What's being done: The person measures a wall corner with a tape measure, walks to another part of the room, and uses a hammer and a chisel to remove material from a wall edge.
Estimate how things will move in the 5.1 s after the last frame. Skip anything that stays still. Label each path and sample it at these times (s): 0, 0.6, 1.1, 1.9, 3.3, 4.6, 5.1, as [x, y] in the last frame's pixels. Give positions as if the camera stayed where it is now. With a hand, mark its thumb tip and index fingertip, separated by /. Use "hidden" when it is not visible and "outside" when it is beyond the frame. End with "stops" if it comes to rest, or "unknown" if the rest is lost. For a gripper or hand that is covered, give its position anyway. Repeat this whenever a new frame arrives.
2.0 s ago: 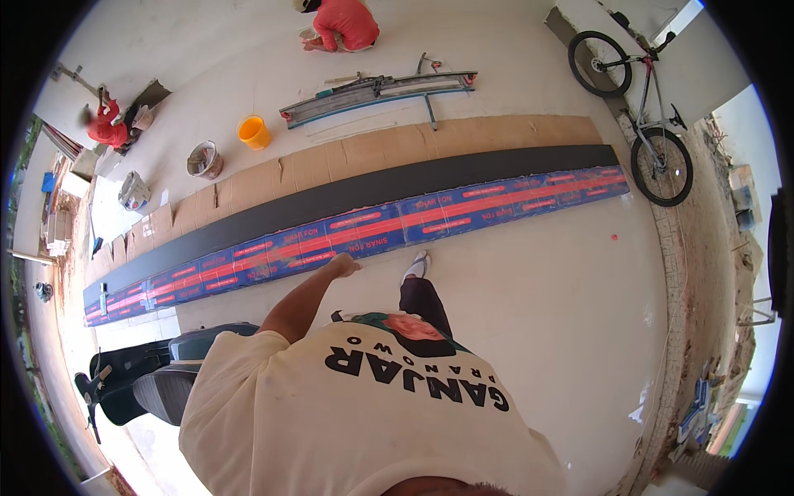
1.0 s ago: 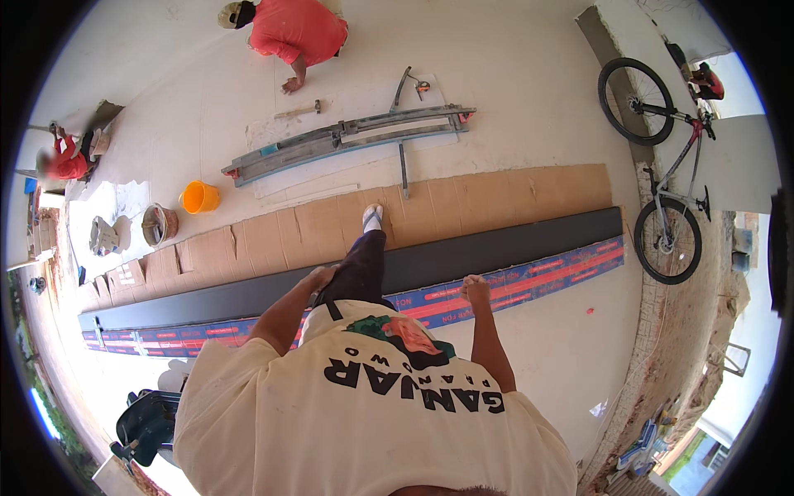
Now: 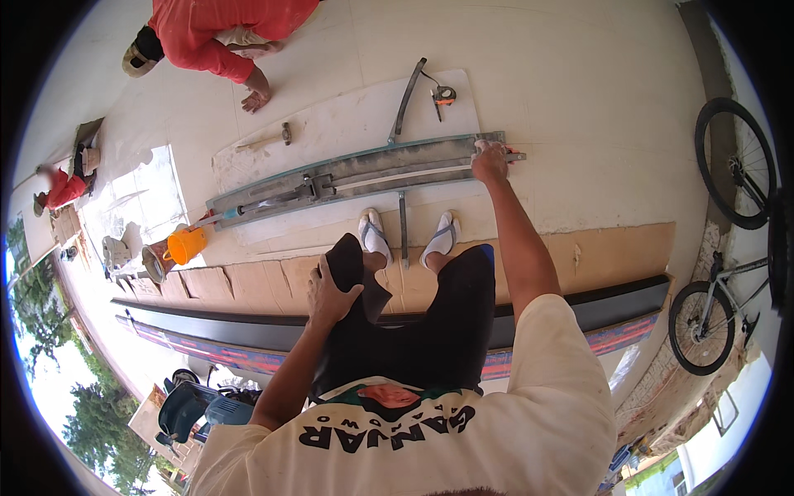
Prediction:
orange and black tape measure: [444, 95] [440, 104] [435, 113] [592, 417] [710, 370] hidden hidden
black marker pen: [437, 109] [428, 112] [420, 114] hidden hidden hidden hidden
left hand: [359, 289]/[320, 256] [351, 211]/[311, 195] [344, 223]/[309, 200] [561, 429]/[614, 399] [709, 371]/[704, 366] [674, 383]/[673, 379] [675, 392]/[674, 385]
right hand: [476, 155]/[480, 142] [437, 99]/[442, 94] [424, 91]/[425, 94] [614, 378]/[604, 381] [576, 422]/[571, 422] [630, 416]/[632, 414] [642, 415]/[642, 412]

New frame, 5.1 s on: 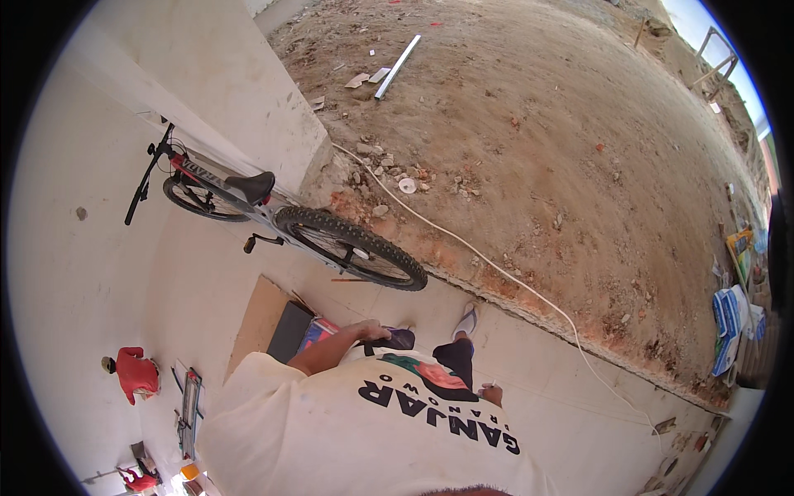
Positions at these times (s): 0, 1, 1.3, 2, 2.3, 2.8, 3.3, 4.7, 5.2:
orange and black tape measure: hidden hidden [403, 471] outside outside outside outside outside outside
left hand: [388, 338]/[378, 335] [423, 404]/[418, 409] [396, 464]/[404, 467] outside outside outside outside outside outside
right hand: [486, 388]/[483, 384] [472, 323]/[473, 327] [420, 357]/[424, 358] [292, 419]/[294, 420] outside outside outside outside outside

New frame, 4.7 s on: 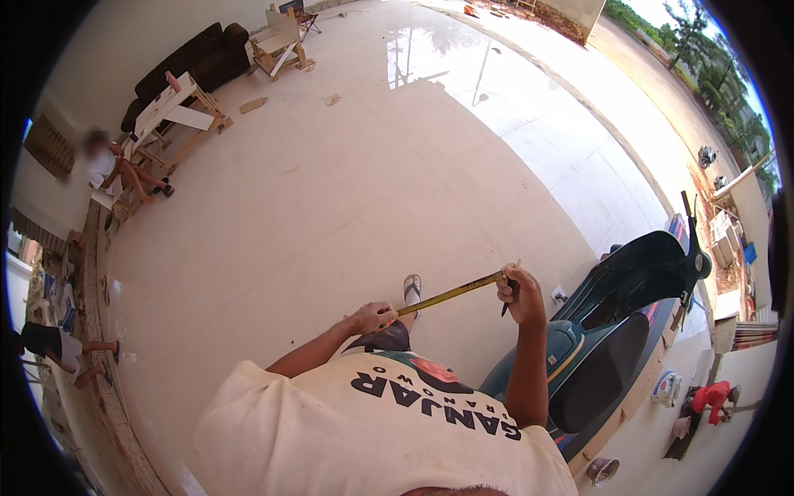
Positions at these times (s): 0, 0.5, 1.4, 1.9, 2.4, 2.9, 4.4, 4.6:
orange and black tape measure: [387, 316] [422, 165] [407, 110] [398, 50] [402, 35] [384, 14] outside outside
black marker pen: [509, 299] [531, 172] [486, 68] hidden hidden hidden hidden hidden
left hand: [396, 315]/[391, 320] [431, 159]/[424, 168] [411, 106]/[411, 113] [398, 45]/[399, 50] [401, 33]/[402, 36] [384, 12]/[384, 14] outside outside
right hand: [509, 270]/[507, 274] [526, 150]/[524, 155] [475, 62]/[475, 64] [487, 83]/[488, 83] [453, 19]/[454, 21] [452, 30]/[452, 30] outside outside

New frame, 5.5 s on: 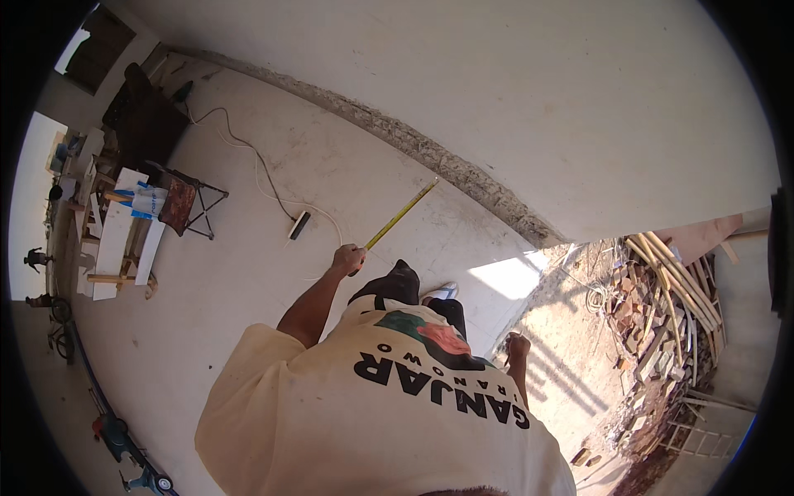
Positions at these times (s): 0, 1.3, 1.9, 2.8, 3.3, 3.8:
orange and black tape measure: [356, 262] [473, 226] [490, 237] [525, 279] [552, 330] [544, 350]
left hand: [368, 246]/[362, 257] [484, 222]/[475, 226] [500, 239]/[492, 239] [535, 271]/[527, 278] [556, 323]/[551, 330] [550, 343]/[545, 350]
right hand: [511, 332]/[508, 336] [536, 393]/[533, 395] [597, 329]/[593, 331] [614, 300]/[613, 303] [615, 307]/[617, 306] [611, 284]/[610, 287]

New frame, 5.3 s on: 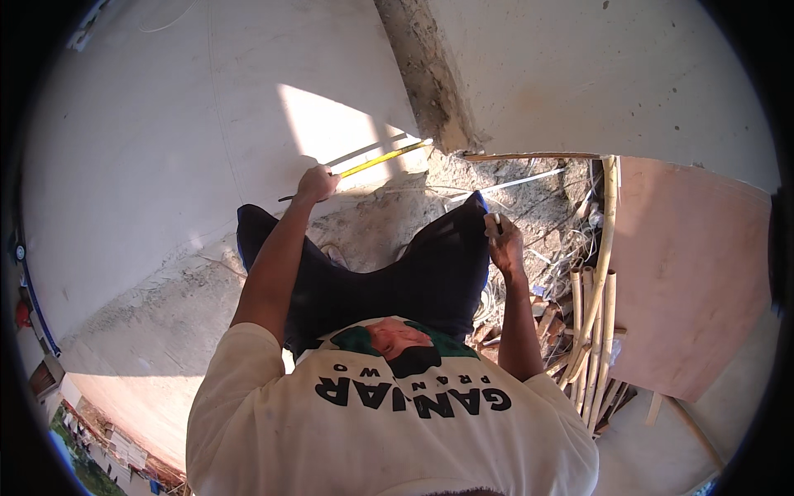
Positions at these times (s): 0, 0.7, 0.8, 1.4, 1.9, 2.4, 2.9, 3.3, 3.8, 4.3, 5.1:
orange and black tape measure: [329, 180] [349, 167] [346, 166] [351, 166] [349, 166] [347, 150] [350, 150] [344, 153] [339, 153] [346, 145] [228, 330]
black marker pen: [498, 224] [488, 224] [488, 223] [487, 217] [487, 218] [489, 221] [489, 222] [485, 222] [484, 220] [485, 224] [526, 80]
left hand: [340, 178]/[330, 181] [359, 165]/[350, 167] [354, 167]/[346, 166] [360, 166]/[350, 166] [358, 166]/[348, 166] [355, 149]/[344, 150] [357, 147]/[346, 150] [353, 151]/[342, 155] [346, 150]/[336, 156] [358, 144]/[337, 146] [237, 325]/[240, 317]
right hand: [489, 219]/[489, 222] [486, 216]/[488, 215] [485, 214]/[487, 212] [485, 209]/[488, 209] [485, 211]/[488, 211] [486, 213]/[488, 211] [485, 214]/[488, 213] [482, 215]/[485, 212] [483, 213]/[485, 211] [482, 214]/[484, 214] [496, 64]/[492, 35]

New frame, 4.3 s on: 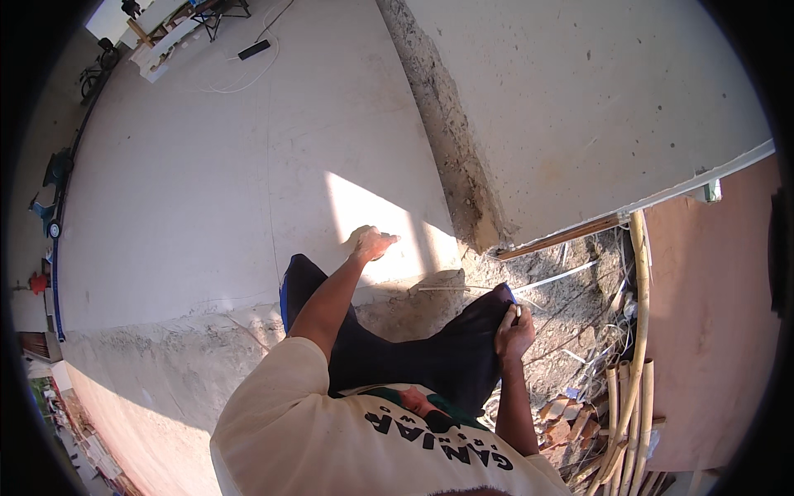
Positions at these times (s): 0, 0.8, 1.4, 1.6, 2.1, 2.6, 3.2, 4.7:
orange and black tape measure: [387, 239] [239, 380] [177, 196] [157, 167] [194, 76] outside outside outside
black marker pen: [516, 317] [512, 123] hidden hidden hidden hidden outside outside
left hand: [398, 238]/[378, 240] [249, 377]/[254, 372] [190, 174]/[181, 203] [172, 140]/[164, 169] [208, 60]/[201, 78] outside outside outside
right hand: [513, 307]/[516, 308] [483, 112]/[485, 96] unknown

